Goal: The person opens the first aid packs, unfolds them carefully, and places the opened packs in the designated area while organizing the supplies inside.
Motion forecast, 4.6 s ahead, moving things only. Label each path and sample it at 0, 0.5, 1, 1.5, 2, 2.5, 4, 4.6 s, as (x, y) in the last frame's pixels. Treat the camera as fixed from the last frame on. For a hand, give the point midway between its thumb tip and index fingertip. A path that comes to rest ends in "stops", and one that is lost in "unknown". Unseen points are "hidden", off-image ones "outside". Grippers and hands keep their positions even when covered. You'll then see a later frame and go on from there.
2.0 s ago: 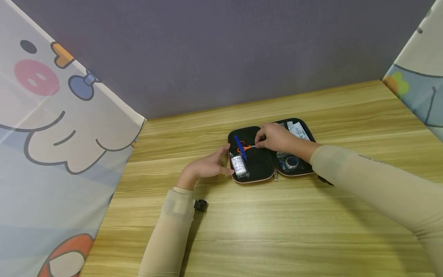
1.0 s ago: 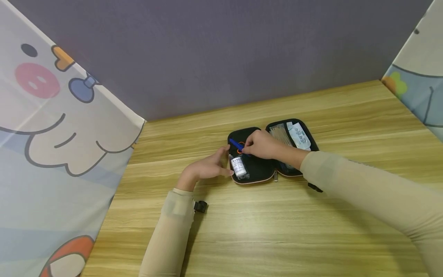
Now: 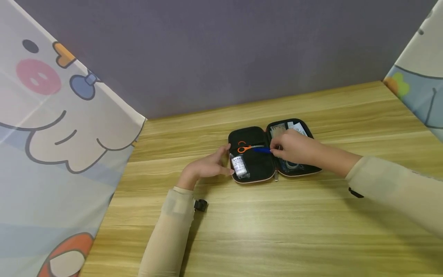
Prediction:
small orange-handled scissors: (246, 148) (240, 142) (241, 139) stops
blue plastic tweezers: (263, 150) (255, 145) (248, 149) (246, 150) (246, 147) (244, 147) (243, 142) (243, 141)
right hand: (273, 154) (262, 150) (260, 154) (257, 157) (256, 153) (256, 151) (255, 143) (253, 143)

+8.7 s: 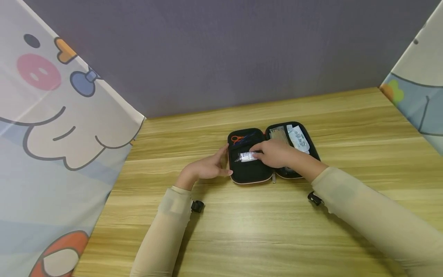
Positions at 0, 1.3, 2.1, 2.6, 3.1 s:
wrapped white bandage roll: (247, 156) (248, 159) (250, 168) stops
right hand: (252, 155) (250, 163) (251, 169) (253, 170) (249, 172)

